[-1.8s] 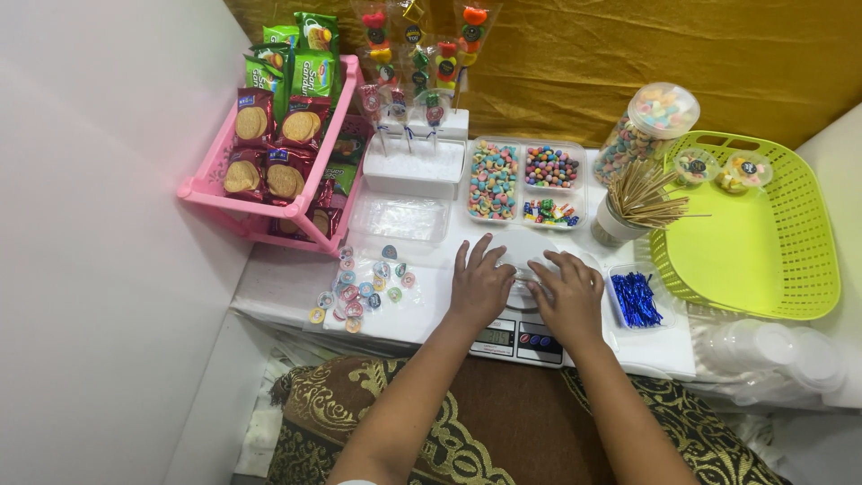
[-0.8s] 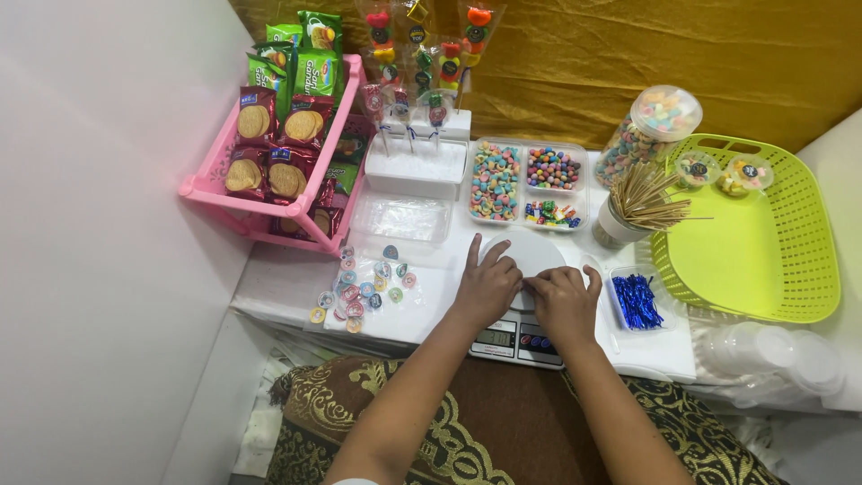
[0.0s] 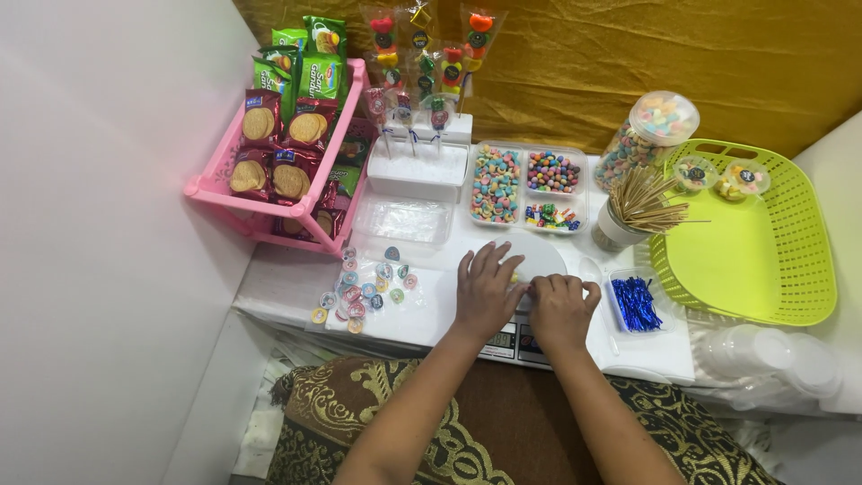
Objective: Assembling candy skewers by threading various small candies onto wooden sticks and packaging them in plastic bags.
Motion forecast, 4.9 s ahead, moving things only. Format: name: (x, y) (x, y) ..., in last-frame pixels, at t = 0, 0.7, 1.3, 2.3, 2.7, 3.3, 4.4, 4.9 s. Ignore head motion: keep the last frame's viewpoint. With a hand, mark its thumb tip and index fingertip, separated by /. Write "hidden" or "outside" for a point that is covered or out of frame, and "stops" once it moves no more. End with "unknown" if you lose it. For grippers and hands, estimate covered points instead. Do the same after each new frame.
candy skewer in clear plastic bag: (516, 276) (515, 251) (521, 251) (535, 274) (530, 271) (534, 272) (527, 265) (532, 274)
left hand: (527, 284)/(521, 260) (525, 278)/(527, 274) (508, 277)/(514, 275) (529, 301)/(543, 310) (525, 298)/(538, 309) (539, 311)/(547, 314) (526, 300)/(537, 307) (531, 304)/(535, 317)
right hand: (537, 287)/(536, 288) (527, 290)/(523, 282) (531, 294)/(521, 279) (536, 279)/(536, 270) (525, 298)/(525, 296) (528, 294)/(529, 296) (523, 288)/(521, 288) (524, 296)/(524, 297)

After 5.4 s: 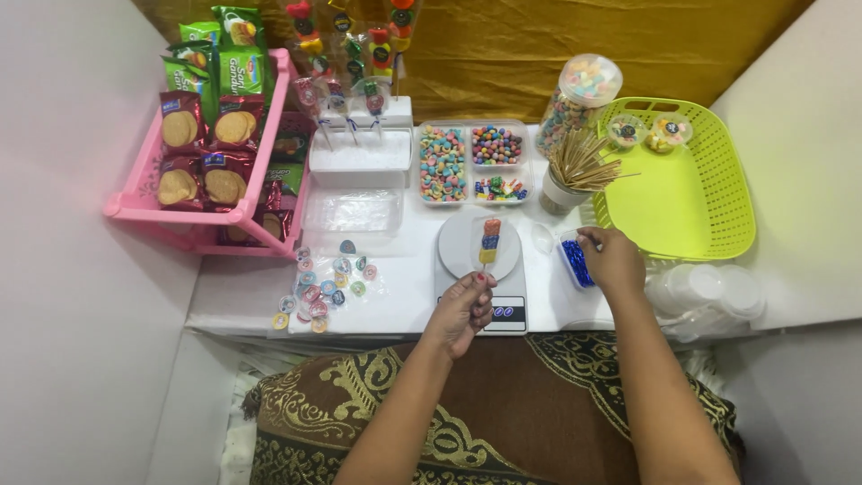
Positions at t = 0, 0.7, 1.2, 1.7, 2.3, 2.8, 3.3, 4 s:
blue twist tie: hidden (582, 236) (487, 261) (484, 265) hidden hidden hidden hidden
left hand: (485, 271)/(492, 284) (494, 272)/(492, 278) (495, 275)/(488, 267) (489, 268)/(480, 268) (492, 272)/(485, 280) (486, 277)/(480, 276) (486, 282)/(485, 279) (482, 266)/(484, 284)
right hand: (582, 239)/(579, 234) (597, 253)/(596, 248) (508, 276)/(504, 273) (500, 274)/(501, 263) (488, 275)/(479, 275) (483, 276)/(485, 274) (487, 280)/(484, 282) (481, 284)/(486, 278)

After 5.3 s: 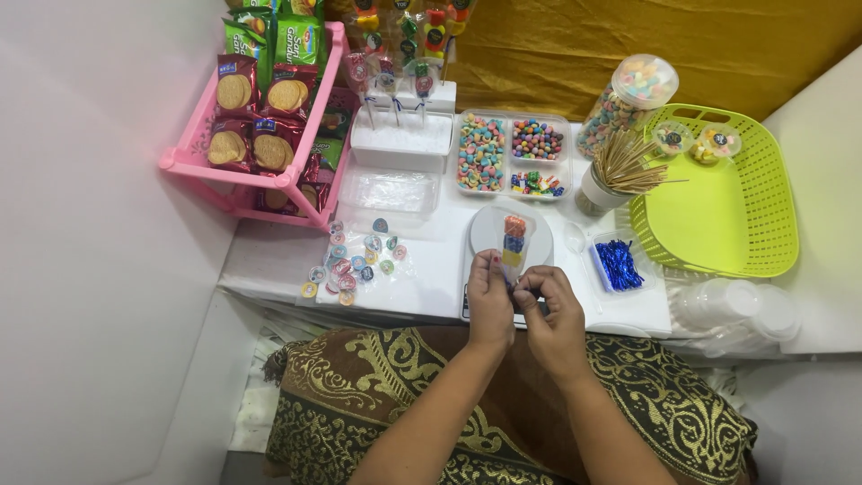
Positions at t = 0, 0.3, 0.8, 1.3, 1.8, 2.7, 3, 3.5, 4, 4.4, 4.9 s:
candy skewer in clear plastic bag: (513, 247) (523, 258) (537, 259) (530, 250) (545, 271) (534, 251) (552, 271) (532, 258) (533, 261) (517, 267) (519, 274)
left hand: (494, 256)/(505, 259) (501, 263)/(513, 266) (516, 269)/(526, 272) (519, 271)/(519, 257) (509, 274)/(497, 250) (514, 268)/(511, 250) (513, 270)/(508, 252) (503, 271)/(496, 254) (512, 269)/(514, 250) (513, 256)/(508, 248) (517, 264)/(510, 255)
right hand: (519, 286)/(517, 291) (527, 283)/(524, 294) (525, 278)/(524, 285) (524, 282)/(530, 278) (524, 283)/(529, 267) (528, 282)/(525, 283) (525, 286)/(519, 288) (533, 276)/(534, 294) (527, 280)/(532, 273) (528, 282)/(519, 271) (533, 279)/(535, 269)

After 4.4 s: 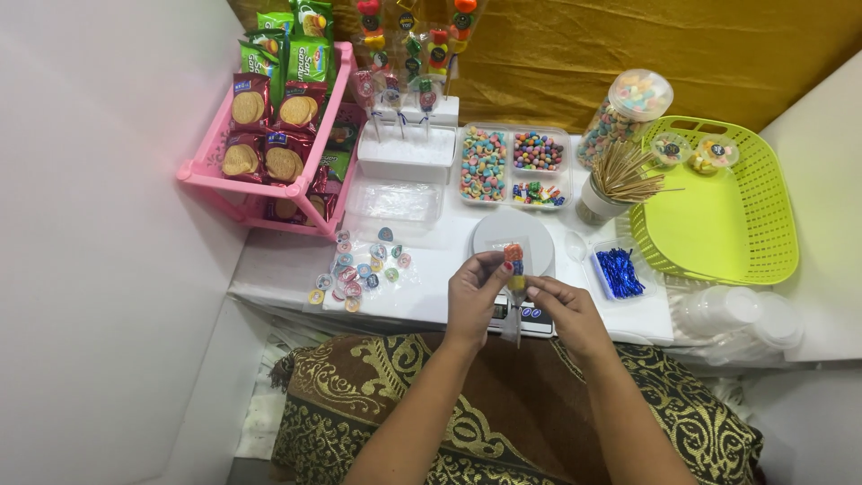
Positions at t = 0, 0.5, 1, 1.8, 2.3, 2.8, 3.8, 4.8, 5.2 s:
candy skewer in clear plastic bag: (516, 272) (518, 280) (531, 289) (516, 255) stops
blue twist tie: hidden (517, 310) (524, 324) (519, 284) stops
left hand: (512, 262)/(507, 254) (515, 269)/(509, 261) (520, 272)/(518, 265) (502, 241)/(492, 229) (511, 263)/(511, 244) (489, 252)/(483, 230) (358, 270)/(357, 260) (367, 271)/(364, 266) (400, 251)/(410, 242)
right hand: (527, 287)/(518, 277) (532, 284)/(534, 275) (545, 273)/(537, 271) (538, 246)/(544, 229) (526, 259)/(522, 246) (556, 260)/(558, 237) (555, 276)/(553, 251) (554, 275)/(551, 251) (568, 267)/(569, 246)

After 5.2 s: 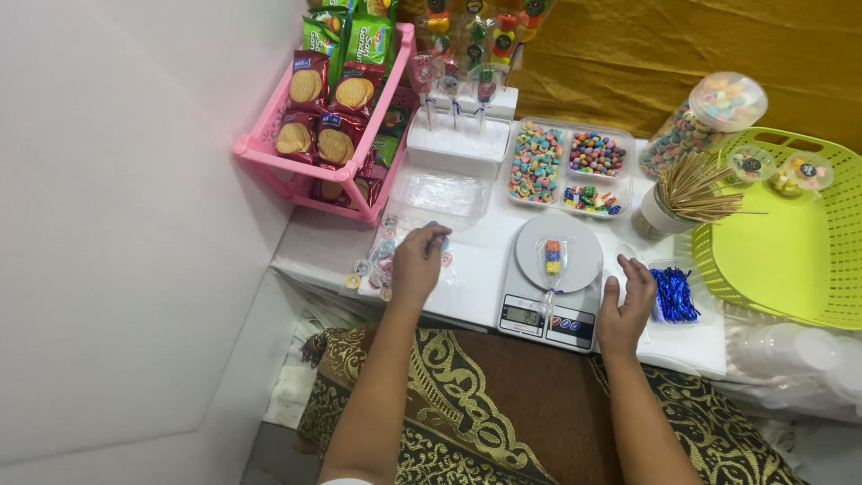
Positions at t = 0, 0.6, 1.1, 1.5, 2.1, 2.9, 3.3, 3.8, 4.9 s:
round light blue sticker: (443, 241) (564, 263) (559, 254) (558, 254) (557, 254) hidden hidden (565, 262) (567, 258)
left hand: (439, 243)/(450, 235) (560, 258)/(562, 218) (550, 255)/(551, 244) (550, 258)/(554, 254) (548, 262)/(536, 247) (562, 260)/(557, 254) (568, 270)/(567, 265) (563, 264)/(561, 259) (569, 259)/(560, 242)
right hand: (615, 280)/(619, 258) (572, 261)/(574, 258) (572, 250)/(572, 251) (569, 256)/(567, 252) (565, 259)/(578, 257) (569, 264)/(587, 243) (571, 259)/(568, 256) (564, 266)/(569, 254) (555, 284)/(570, 256)

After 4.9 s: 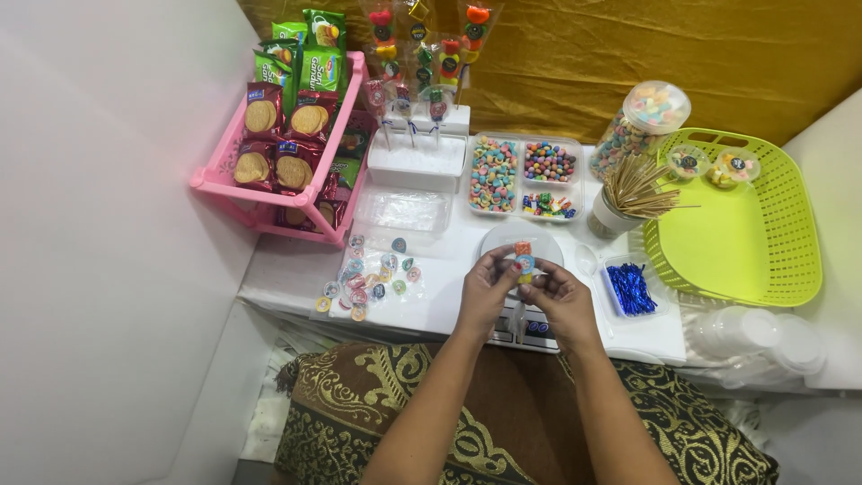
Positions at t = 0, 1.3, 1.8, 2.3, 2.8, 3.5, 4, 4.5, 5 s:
candy skewer in clear plastic bag: (524, 267) (536, 265) (542, 264) (536, 263) (535, 253) stops
round light blue sticker: (525, 263) (536, 259) (542, 260) (535, 255) (537, 248) (530, 250) (531, 251) hidden hidden
left hand: (526, 263)/(518, 248) (533, 267)/(524, 251) (534, 283)/(531, 263) (531, 265)/(515, 245) (525, 262)/(531, 236) (526, 274)/(529, 251) stops
right hand: (518, 289)/(530, 261) (544, 256)/(543, 253) (537, 261)/(540, 256) (542, 256)/(542, 255) (561, 267)/(545, 240) (556, 290)/(533, 246) (538, 255)/(537, 243) stops

